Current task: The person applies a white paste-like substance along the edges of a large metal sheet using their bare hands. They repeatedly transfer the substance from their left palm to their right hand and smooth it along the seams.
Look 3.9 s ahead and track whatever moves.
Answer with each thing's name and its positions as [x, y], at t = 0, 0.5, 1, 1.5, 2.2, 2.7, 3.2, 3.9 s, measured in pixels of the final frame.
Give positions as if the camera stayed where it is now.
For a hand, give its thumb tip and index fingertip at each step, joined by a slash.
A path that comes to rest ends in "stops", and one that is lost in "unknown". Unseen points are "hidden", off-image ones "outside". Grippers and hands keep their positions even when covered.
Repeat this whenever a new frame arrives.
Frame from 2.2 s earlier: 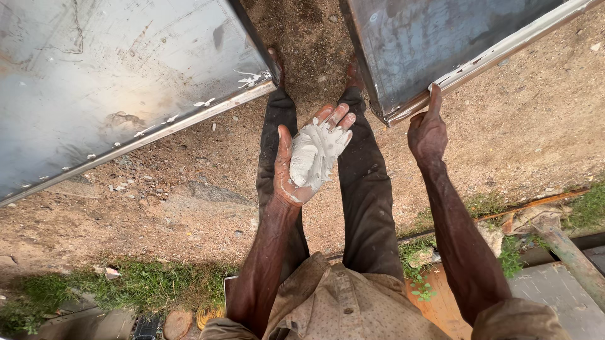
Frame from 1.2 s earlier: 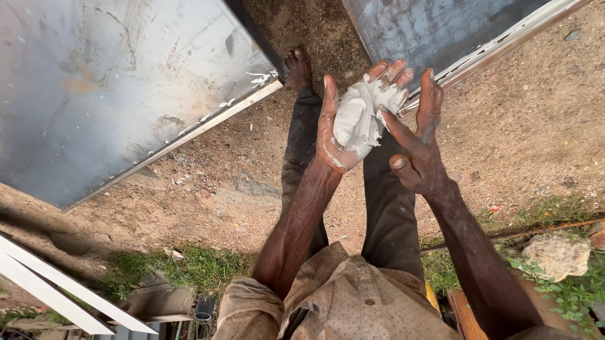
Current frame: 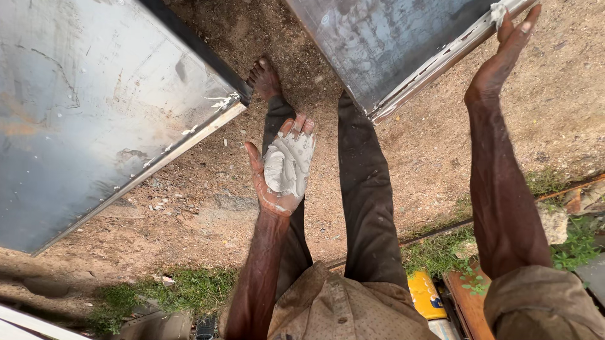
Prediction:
lump of white putty: [288, 163] [290, 164] [287, 165] [279, 167] [274, 170] [272, 170] [277, 159] [356, 181]
left hand: [243, 145]/[290, 119] [243, 145]/[293, 117] [238, 149]/[289, 119] [233, 149]/[283, 119] [229, 152]/[278, 123] [228, 150]/[277, 122] [234, 128]/[285, 108] [351, 153]/[361, 181]
right hand: [530, 33]/outside [501, 36]/[493, 35] [468, 70]/[518, 8] [444, 87]/[473, 44] [403, 128]/[417, 92] [390, 134]/[399, 101] [365, 152]/[371, 122] [403, 209]/[373, 163]

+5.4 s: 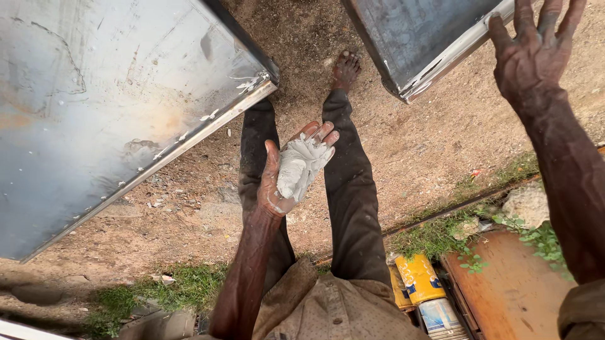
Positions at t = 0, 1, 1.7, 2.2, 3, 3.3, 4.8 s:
lump of white putty: [302, 166] [293, 164] [281, 169] [287, 166] [346, 149] [354, 146] [297, 166]
left hand: [264, 142]/[319, 124] [255, 142]/[310, 122] [242, 147]/[299, 126] [250, 141]/[305, 123] [319, 116]/[369, 110] [323, 110]/[374, 105] [259, 142]/[312, 124]
right hand: [504, 31]/[497, 14] [458, 78]/[483, 35] [421, 112]/[437, 80] [409, 126]/[421, 88] [381, 181]/[371, 130] [428, 182]/[377, 162] [489, 55]/outside

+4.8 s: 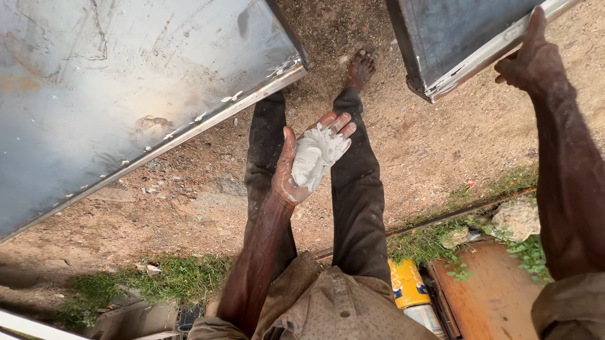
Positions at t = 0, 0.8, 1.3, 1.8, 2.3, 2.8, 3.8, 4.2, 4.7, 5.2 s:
lump of white putty: [318, 156] [305, 154] [298, 155] [301, 156] [308, 160] [310, 163] [305, 160] [300, 160] [312, 150] [348, 155]
left hand: [282, 127]/[336, 115] [270, 125]/[323, 115] [263, 126]/[318, 115] [265, 128]/[320, 116] [275, 132]/[326, 122] [278, 133]/[329, 123] [271, 134]/[322, 122] [266, 132]/[318, 121] [282, 121]/[332, 111] [333, 128]/[373, 124]
right hand: [506, 65]/[547, 8] [443, 110]/[468, 74] [433, 117]/[451, 88] [429, 124]/[436, 96] [490, 100]/[493, 58] [502, 98]/[476, 78] [439, 125]/[462, 83] [430, 132]/[453, 93] [389, 140]/[415, 105] [375, 185]/[362, 141]

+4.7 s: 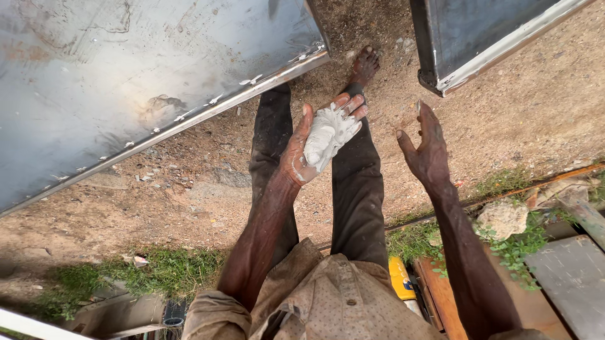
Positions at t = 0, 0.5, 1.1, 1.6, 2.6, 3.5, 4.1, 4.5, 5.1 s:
lump of white putty: [329, 136] [363, 143] [362, 133] [326, 142] [312, 141] [325, 145] [327, 149] [330, 150] [331, 145]
left hand: [302, 105]/[349, 99] [352, 115]/[386, 115] [340, 99]/[383, 101] [301, 113]/[344, 107] [284, 112]/[330, 104] [298, 116]/[342, 110] [302, 121]/[343, 115] [304, 123]/[345, 117] [304, 119]/[347, 112]
right hand: [397, 132]/[423, 99] [391, 171]/[377, 129] [512, 127]/[472, 108] [458, 100]/[462, 76] [430, 117]/[464, 82] [478, 103]/[516, 67] [519, 79]/[550, 37] [534, 66]/[548, 25] [525, 65]/[556, 20]

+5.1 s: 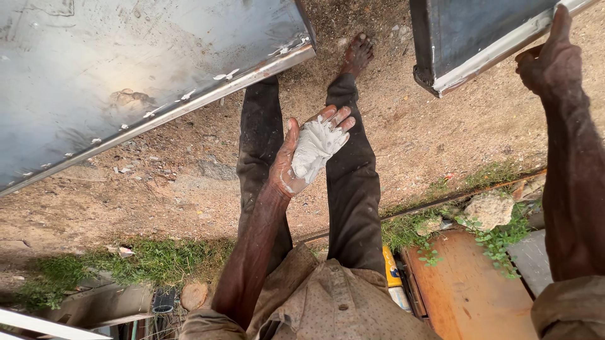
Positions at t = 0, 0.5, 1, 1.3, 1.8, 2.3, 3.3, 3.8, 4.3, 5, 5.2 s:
lump of white putty: [317, 147] [314, 146] [298, 150] [290, 152] [326, 155] [393, 173] [360, 215] [429, 208] [462, 180] [469, 171] [470, 166]
left hand: [288, 119]/[335, 111] [284, 117]/[333, 109] [266, 120]/[317, 109] [259, 120]/[309, 111] [294, 124]/[342, 114] [348, 146]/[409, 127] [324, 215]/[344, 186] [396, 217]/[401, 178] [431, 193]/[432, 150] [443, 188]/[438, 140] [445, 184]/[440, 136]
right hand: [526, 60]/[563, 11] [472, 90]/[499, 49] [437, 118]/[457, 79] [427, 127]/[441, 88] [397, 182]/[404, 143] [445, 242]/[421, 183] [578, 89]/[496, 80] [393, 64]/[389, 28] [388, 66]/[391, 31] [442, 11]/outside [446, 9]/outside

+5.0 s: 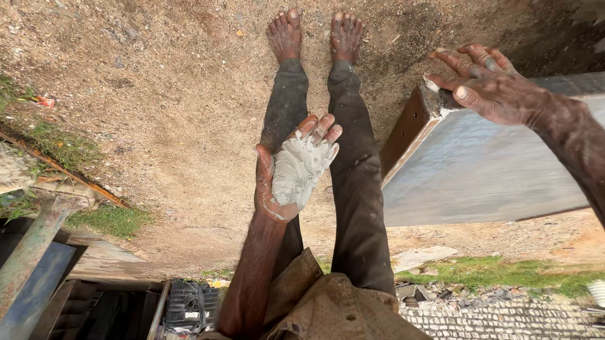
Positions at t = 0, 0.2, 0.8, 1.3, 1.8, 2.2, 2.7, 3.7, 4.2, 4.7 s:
lump of white putty: [301, 170] [302, 168] [317, 161] [319, 162] [323, 158] [329, 157] [325, 155] stops
left hand: [254, 148]/[317, 117] [257, 147]/[316, 117] [273, 143]/[329, 113] [275, 143]/[333, 114] [281, 139]/[336, 111] [288, 136]/[344, 111] [284, 134]/[341, 109] [288, 131]/[345, 108] [286, 132]/[344, 108] [282, 133]/[341, 109]
right hand: [463, 101]/[433, 78] [469, 105]/[434, 84] [492, 135]/[441, 119] [478, 88]/[436, 75] [476, 121]/[432, 105] [496, 91]/[452, 75] [478, 116]/[440, 91] [469, 143]/[447, 98] [462, 169]/[454, 119] [471, 130]/[442, 105]

